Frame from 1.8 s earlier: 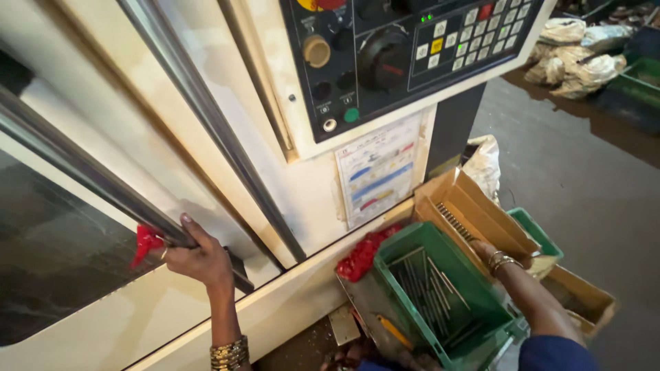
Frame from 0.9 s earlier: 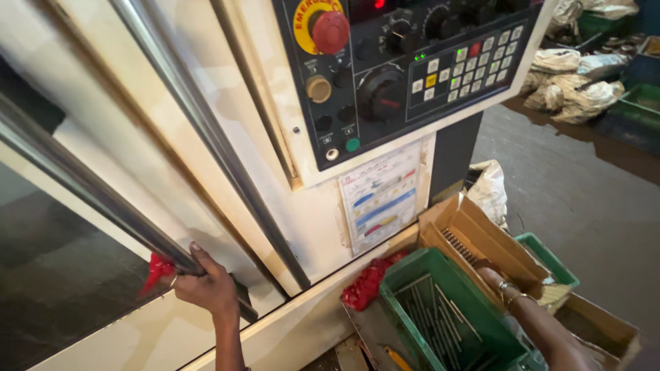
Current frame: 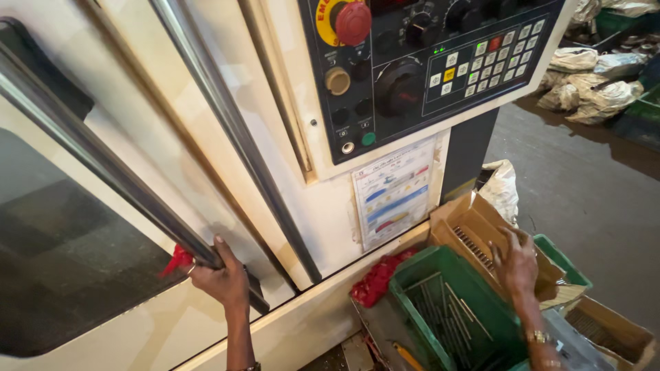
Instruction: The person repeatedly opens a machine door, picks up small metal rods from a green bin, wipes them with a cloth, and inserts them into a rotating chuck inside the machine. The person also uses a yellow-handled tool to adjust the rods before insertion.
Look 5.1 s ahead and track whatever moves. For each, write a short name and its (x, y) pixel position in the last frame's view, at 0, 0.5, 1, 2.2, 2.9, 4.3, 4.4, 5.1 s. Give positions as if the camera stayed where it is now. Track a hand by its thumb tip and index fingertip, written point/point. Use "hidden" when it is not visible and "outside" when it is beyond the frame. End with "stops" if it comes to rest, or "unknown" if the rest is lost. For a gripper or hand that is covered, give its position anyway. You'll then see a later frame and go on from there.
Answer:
left hand: (217, 237)/(197, 239) (218, 255)/(209, 248) (231, 285)/(233, 280) (227, 286)/(229, 284) (199, 287)/(203, 283) (170, 278)/(175, 278) (170, 277)/(175, 277) (150, 309)/(138, 307)
right hand: (490, 241)/(501, 226) (422, 325)/(423, 321) (418, 339)/(417, 341) (411, 343)/(415, 348) (397, 340)/(403, 326) (394, 345)/(409, 333) (400, 334)/(407, 328) (385, 347)/(392, 346)

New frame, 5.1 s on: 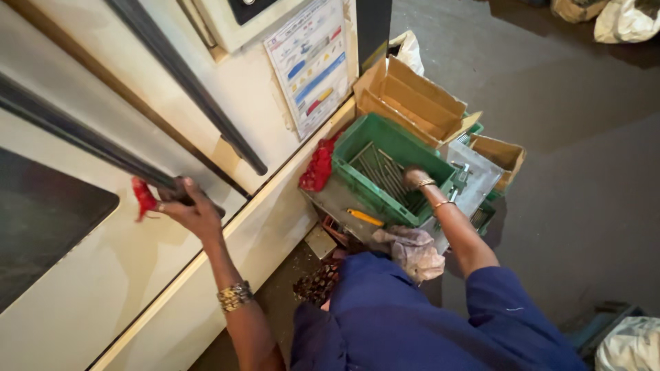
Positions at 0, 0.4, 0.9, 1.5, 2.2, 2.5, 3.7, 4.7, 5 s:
stained pale wiping cloth: (412, 253) (412, 253) (391, 318) outside (347, 319) outside outside outside outside
small metal rod: hidden (354, 194) (281, 303) (293, 321) (282, 342) (288, 344) (317, 356) outside outside
left hand: (185, 173)/(166, 180) (292, 246)/(290, 233) (292, 308)/(299, 323) (302, 343)/(298, 326) (286, 369)/(275, 365) (304, 362)/(292, 363) outside outside outside
right hand: (390, 173)/(394, 172) (356, 219)/(352, 219) (343, 307)/(349, 290) (284, 347)/(280, 331) (362, 260)/(338, 264) (294, 317)/(280, 309) (329, 368)/outside outside outside

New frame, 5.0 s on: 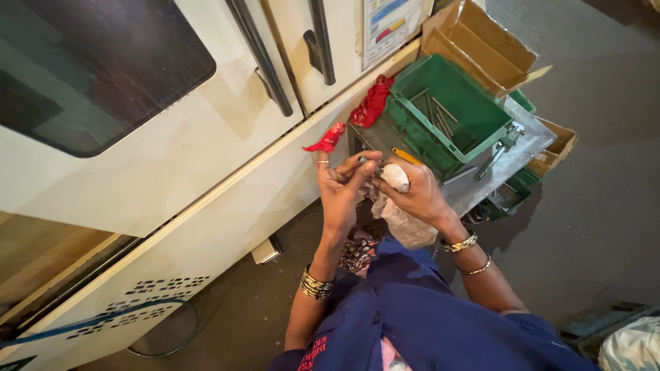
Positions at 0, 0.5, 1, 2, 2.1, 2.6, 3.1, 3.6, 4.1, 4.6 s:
sliding machine door with window: (134, 77) (134, 77) (134, 77) (134, 77) (134, 77) (134, 77) outside outside (171, 70) (146, 132)
stained pale wiping cloth: (404, 209) (465, 192) (491, 181) (453, 198) (451, 200) (463, 170) stops
small metal rod: (364, 162) (332, 156) (363, 162) (369, 187) (366, 190) (399, 131) (421, 42) (501, 69) (434, 153) (456, 142)
left hand: (370, 163)/(340, 132) (302, 145)/(292, 134) (332, 157)/(326, 146) (344, 183)/(328, 169) (347, 186)/(328, 168) (347, 101)/(311, 88) outside outside (211, 14)/(177, 30) (146, 52)/(103, 73)
right hand: (373, 183)/(381, 170) (483, 147)/(479, 148) (581, 163)/(555, 140) (444, 193)/(470, 173) (447, 185)/(469, 169) (392, 138)/(385, 140) (419, 42)/(421, 39) (505, 56)/(500, 68) (441, 127)/(435, 140) (468, 121)/(459, 131)

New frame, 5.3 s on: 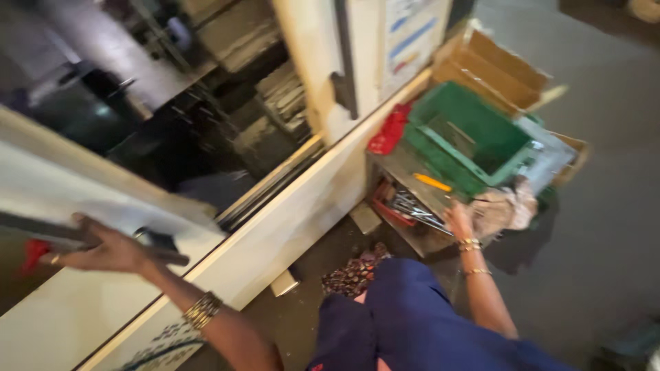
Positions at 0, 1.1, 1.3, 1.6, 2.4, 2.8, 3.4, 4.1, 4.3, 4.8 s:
sliding machine door with window: (67, 258) (2, 135) (2, 135) (2, 135) outside outside outside outside stops
left hand: (64, 205)/(24, 231) (127, 134)/(100, 154) (128, 138)/(102, 157) (124, 140)/(102, 158) (120, 153)/(108, 167) (119, 157)/(109, 170) (124, 154)/(109, 170) (124, 148)/(116, 158) (124, 148)/(112, 158) (122, 155)/(114, 167)
right hand: (451, 186)/(449, 185) (166, 8)/(161, 23) (160, 13)/(159, 26) (151, 15)/(149, 21) (154, 15)/(155, 22) (135, 22)/(139, 26) (152, 15)/(155, 18) (156, 11)/(161, 15) (157, 11)/(160, 14) (151, 14)/(155, 18)

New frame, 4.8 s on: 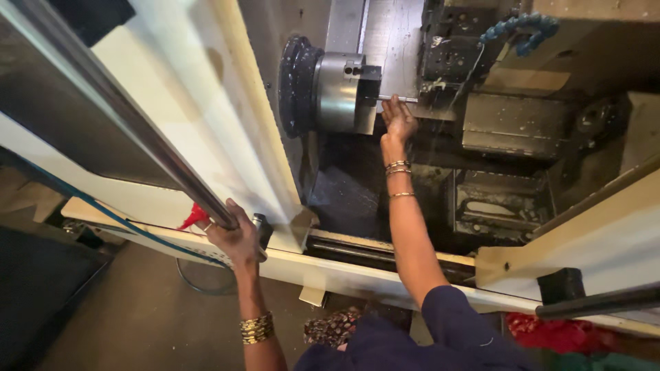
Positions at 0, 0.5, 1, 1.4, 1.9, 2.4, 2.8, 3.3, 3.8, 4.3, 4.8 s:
sliding machine door with window: (124, 134) (124, 134) (186, 200) (220, 220) (298, 231) (357, 250) (397, 256) (389, 256) (363, 258) stops
small metal rod: (396, 98) (366, 132) (366, 132) (366, 132) hidden hidden hidden hidden hidden hidden hidden
left hand: (232, 198)/(218, 200) (200, 231)/(182, 219) (164, 272)/(171, 272) (214, 305)/(218, 310) (362, 346)/(356, 333) outside outside outside outside outside outside
right hand: (394, 84)/(395, 85) (336, 202)/(347, 183) outside outside outside outside outside outside outside outside outside

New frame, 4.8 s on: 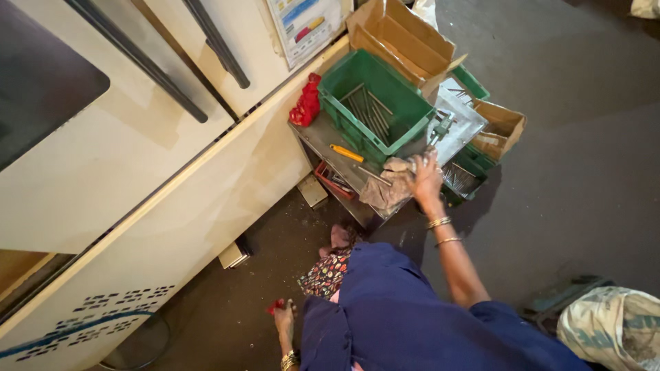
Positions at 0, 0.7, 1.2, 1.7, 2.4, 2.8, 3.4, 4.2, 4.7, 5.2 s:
small metal rod: (374, 175) (374, 171) (364, 169) (376, 104) (372, 111) (388, 114) (380, 128) stops
left hand: (291, 282)/(284, 282) (313, 274)/(308, 274) (313, 225)/(308, 229) (322, 251)/(313, 249) (317, 254)/(314, 256) (273, 205)/(269, 204) outside outside outside outside
right hand: (400, 171)/(414, 148) (375, 165)/(374, 153) (366, 151)/(366, 145) (381, 79)/(384, 75) (400, 67)/(387, 80) (392, 82)/(390, 85) (392, 86)/(398, 87) (384, 82)/(389, 81) (382, 86)/(388, 87) (381, 86)/(387, 88)

